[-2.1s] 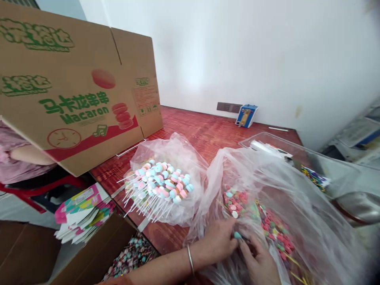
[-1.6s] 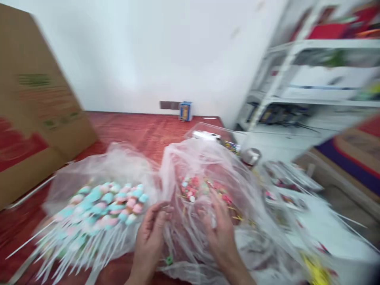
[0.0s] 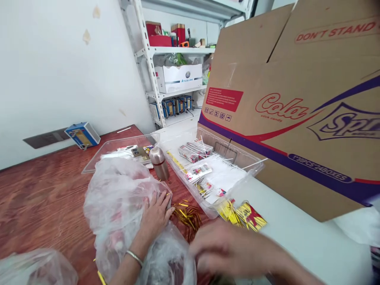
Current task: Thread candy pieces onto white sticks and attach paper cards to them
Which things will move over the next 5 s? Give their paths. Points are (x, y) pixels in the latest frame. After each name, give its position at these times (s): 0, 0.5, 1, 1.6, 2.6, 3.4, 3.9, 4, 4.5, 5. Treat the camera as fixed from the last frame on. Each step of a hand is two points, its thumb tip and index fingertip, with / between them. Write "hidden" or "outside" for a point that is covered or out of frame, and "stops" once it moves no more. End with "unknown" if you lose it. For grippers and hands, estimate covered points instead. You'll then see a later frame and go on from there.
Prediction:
translucent plastic bag of loose candies: (131, 222) (129, 216) (127, 213) (129, 216) (124, 196) stops
stack of printed candy wrappers: (199, 171) (196, 174) (196, 174) (198, 171) (203, 167) (195, 161) (199, 163) (199, 163) (207, 156) (220, 153)
single clear printed candy wrapper: hidden hidden hidden hidden hidden hidden hidden hidden (196, 163) (187, 158)
left hand: (170, 206)/(171, 194) (169, 205)/(169, 193) (169, 205)/(168, 193) (167, 203)/(167, 193) (193, 180)/(195, 182) (192, 152)/(191, 152) (200, 161)/(197, 161) (200, 161)/(197, 161) (201, 161)/(198, 161) (189, 161)/(186, 154)

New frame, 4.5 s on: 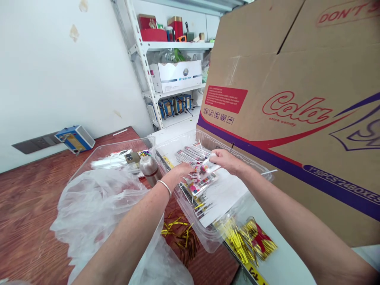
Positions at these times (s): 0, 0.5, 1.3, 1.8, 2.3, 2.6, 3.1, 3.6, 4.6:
translucent plastic bag of loose candies: (104, 220) (104, 220) (104, 220) (104, 220) (104, 220) (104, 220) (104, 220) (114, 278) outside
stack of printed candy wrappers: (205, 166) (218, 169) outside outside outside outside outside outside outside
single clear printed candy wrapper: (193, 173) (180, 173) outside hidden hidden hidden hidden hidden outside
left hand: (198, 170)/(195, 170) (182, 177)/(180, 166) outside outside outside outside outside outside outside
right hand: (209, 161)/(212, 160) (235, 165)/(236, 165) outside outside outside (143, 282)/(152, 271) outside/(118, 280) outside/(105, 275) outside

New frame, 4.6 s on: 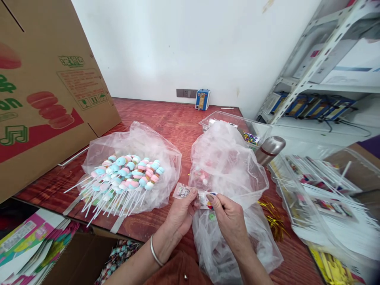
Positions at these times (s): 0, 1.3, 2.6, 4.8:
single clear printed candy wrapper: (193, 196) (178, 199) (67, 224) (182, 185)
left hand: (197, 189)/(194, 191) (174, 190)/(178, 196) (72, 216)/(74, 215) (186, 180)/(183, 180)
right hand: (210, 195)/(218, 213) (196, 198)/(195, 211) (133, 196)/(132, 204) (254, 248)/(236, 229)

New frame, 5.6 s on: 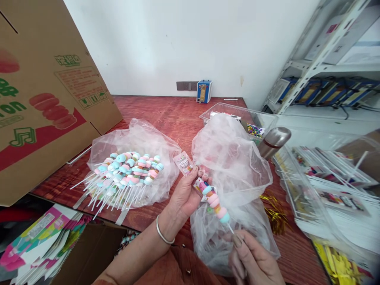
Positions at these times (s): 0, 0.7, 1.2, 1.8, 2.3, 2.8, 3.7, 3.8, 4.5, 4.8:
single clear printed candy wrapper: (192, 173) (198, 168) (197, 171) (197, 170) (198, 172) (200, 170) (202, 169) (202, 169) (206, 168) (205, 167)
pastel macaron candy skewer: hidden (210, 196) (210, 194) (211, 192) (210, 195) (212, 193) (212, 193) (213, 193) (215, 192) (214, 186)
left hand: (199, 167)/(198, 172) (206, 168)/(207, 174) (200, 166)/(208, 174) (204, 167)/(208, 175) (207, 171)/(206, 167) (211, 167)/(210, 172) (211, 167)/(210, 172) (209, 166)/(212, 171) (213, 167)/(216, 174) (214, 165)/(215, 172)

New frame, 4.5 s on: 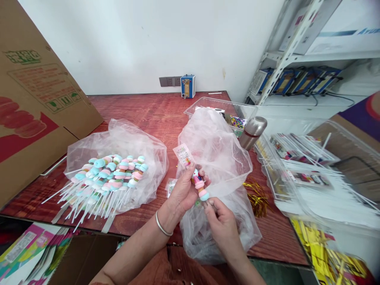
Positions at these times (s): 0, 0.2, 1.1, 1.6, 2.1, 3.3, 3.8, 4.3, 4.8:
single clear printed candy wrapper: (189, 164) (188, 163) (192, 171) (198, 176) (197, 171) (201, 167) (194, 164) (208, 178) (208, 181)
pastel macaron candy skewer: (200, 186) (199, 181) (200, 181) (198, 175) (196, 168) (202, 166) (194, 162) (208, 177) (208, 179)
left hand: (195, 162)/(199, 169) (196, 160)/(198, 166) (200, 163)/(199, 161) (204, 167)/(205, 171) (210, 178)/(217, 180) (208, 183)/(205, 185) (203, 176)/(204, 179) (218, 200)/(224, 196) (218, 199)/(216, 197)
right hand: (205, 202)/(204, 211) (211, 201)/(207, 197) (209, 192)/(205, 201) (210, 197)/(208, 201) (211, 192)/(206, 189) unknown

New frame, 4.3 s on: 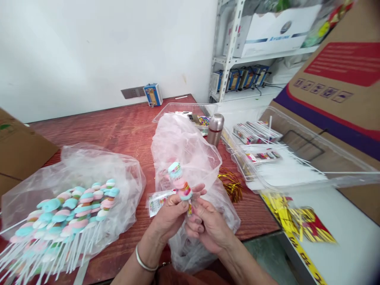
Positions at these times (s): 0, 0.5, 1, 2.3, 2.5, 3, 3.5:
single clear printed candy wrapper: (180, 184) (182, 186) (186, 187) (206, 186) (207, 185) (199, 175) (198, 177)
pastel macaron candy skewer: (180, 182) (181, 184) (186, 186) (207, 186) (207, 185) (199, 175) (198, 177)
gold twist tie: hidden hidden hidden (195, 192) (195, 193) (186, 188) (192, 191)
left hand: (191, 203)/(199, 197) (193, 201)/(193, 200) (190, 200)/(190, 200) (190, 197)/(194, 192) (190, 198)/(196, 192) (186, 188)/(189, 188) (194, 191)/(194, 192)
right hand: (191, 201)/(189, 206) (240, 200)/(236, 200) (209, 191)/(205, 196) (199, 197)/(195, 197) (197, 198)/(194, 199) (191, 200)/(193, 196) (198, 192)/(198, 197)

